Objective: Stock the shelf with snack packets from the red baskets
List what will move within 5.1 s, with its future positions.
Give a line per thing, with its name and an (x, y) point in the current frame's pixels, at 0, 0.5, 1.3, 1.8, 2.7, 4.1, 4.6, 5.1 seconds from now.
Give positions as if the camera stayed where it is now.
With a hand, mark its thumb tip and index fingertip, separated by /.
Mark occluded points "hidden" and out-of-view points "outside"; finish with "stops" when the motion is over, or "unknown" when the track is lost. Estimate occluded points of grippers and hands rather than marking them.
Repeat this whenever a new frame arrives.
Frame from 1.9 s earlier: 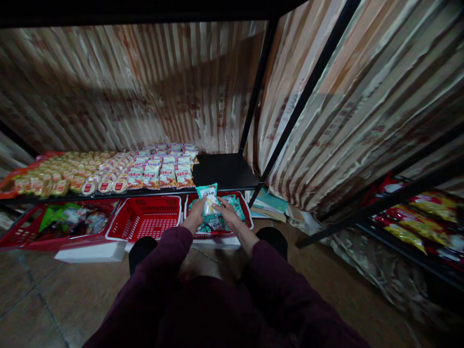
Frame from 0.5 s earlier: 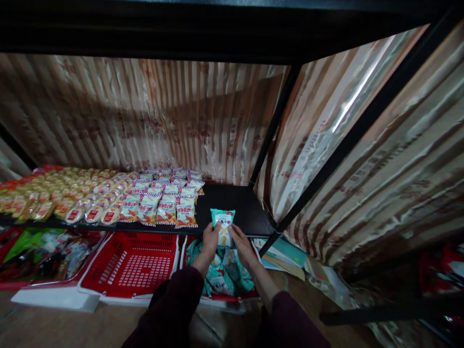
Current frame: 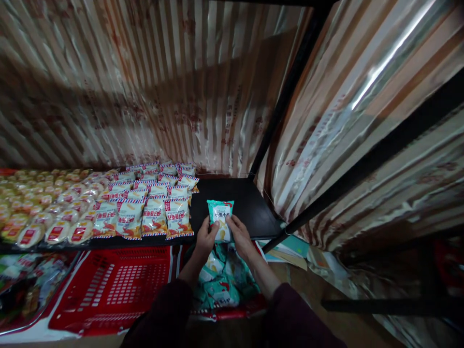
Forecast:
teal and white snack packet: (220, 219) (215, 213) (223, 210) (215, 208) (235, 222) (220, 211) (218, 207) (217, 206)
left hand: (220, 221)/(217, 216) (213, 215)/(213, 214) (220, 215)/(216, 208) (219, 216)/(216, 208) (230, 237)/(231, 220) unknown
right hand: (227, 216)/(223, 215) (224, 217)/(222, 210) (222, 227)/(230, 209) (218, 231)/(225, 210) (243, 207)/(243, 210) (221, 221)/(227, 203) (215, 222)/(221, 204) (221, 217)/(225, 204)

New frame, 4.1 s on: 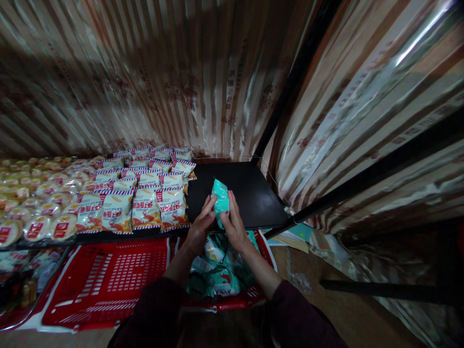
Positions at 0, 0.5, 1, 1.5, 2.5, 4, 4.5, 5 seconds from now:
teal and white snack packet: (220, 202) (217, 198) (216, 196) (216, 198) (216, 182) (205, 158) stops
right hand: (221, 214)/(228, 192) (214, 216)/(221, 193) (221, 209)/(226, 193) (225, 207)/(226, 197) (223, 187)/(224, 181) (211, 164)/(212, 160) (210, 165)/(211, 159) (195, 176)/(193, 169)

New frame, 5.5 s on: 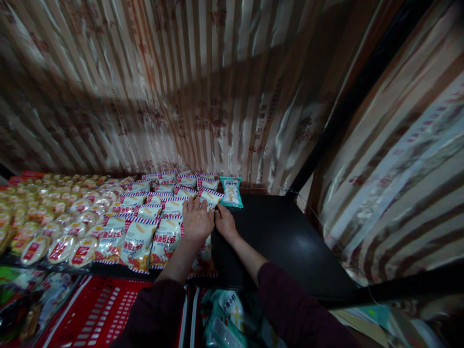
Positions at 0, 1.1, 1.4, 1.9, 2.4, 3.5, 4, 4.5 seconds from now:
teal and white snack packet: hidden hidden hidden hidden hidden outside (274, 332) (278, 296)
left hand: (211, 211)/(205, 201) (221, 217)/(218, 206) (244, 270)/(245, 252) outside/(267, 330) outside/(255, 347) (250, 322)/(247, 311) (256, 288)/(252, 282) (262, 277)/(259, 269)
right hand: (218, 212)/(213, 203) (229, 217)/(224, 207) (241, 249)/(232, 237) (266, 328)/(248, 300) outside/(243, 337) (270, 328)/(271, 334) (280, 289)/(272, 298) (288, 263)/(280, 272)

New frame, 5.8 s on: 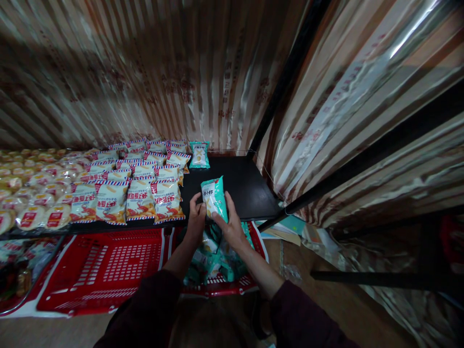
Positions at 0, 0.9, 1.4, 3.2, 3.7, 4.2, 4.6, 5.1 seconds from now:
left hand: (206, 204)/(201, 194) (209, 203)/(211, 194) (212, 204)/(215, 193) (217, 216)/(215, 205) unknown
right hand: (214, 211)/(227, 192) (216, 210)/(228, 189) (211, 216)/(220, 193) (219, 206)/(226, 193) (219, 207)/(222, 193) (226, 205)/(219, 196) (229, 204)/(220, 194) (230, 204)/(224, 190)

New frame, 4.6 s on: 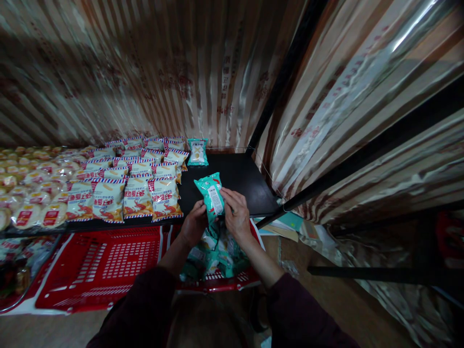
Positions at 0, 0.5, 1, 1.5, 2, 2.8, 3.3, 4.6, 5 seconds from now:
teal and white snack packet: (212, 197) (213, 193) (215, 188) (212, 189) (209, 188) (206, 171) (203, 163) (198, 162) (196, 163)
left hand: (207, 206)/(209, 201) (206, 206)/(208, 197) (209, 208)/(210, 195) (208, 209)/(208, 194) (201, 206)/(204, 194) (200, 186)/(200, 174) (200, 176)/(198, 165) (197, 176)/(192, 165) (196, 176)/(191, 165)
right hand: (227, 201)/(217, 191) (228, 201)/(222, 187) (220, 199)/(220, 186) (217, 198)/(216, 188) (215, 196)/(214, 190) (210, 178)/(209, 174) (208, 169)/(208, 167) (197, 153)/(200, 151) (196, 152)/(198, 152)

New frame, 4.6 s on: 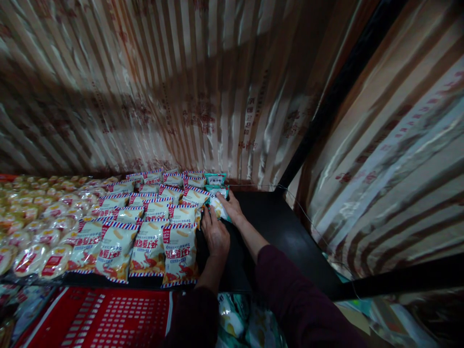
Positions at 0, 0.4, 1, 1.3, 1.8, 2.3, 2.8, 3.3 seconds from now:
left hand: (217, 222)/(212, 207) (216, 223)/(211, 207) (216, 225)/(209, 206) (217, 225)/(210, 208) (222, 252)/(223, 233) (216, 336)/(231, 324) (196, 333)/(203, 312) (198, 332)/(198, 302)
right hand: (218, 194)/(221, 190) (216, 193)/(218, 190) (216, 195)/(221, 189) (225, 197)/(232, 191) (243, 237)/(239, 226) (235, 332)/(225, 315) (230, 335)/(221, 318) outside/(217, 329)

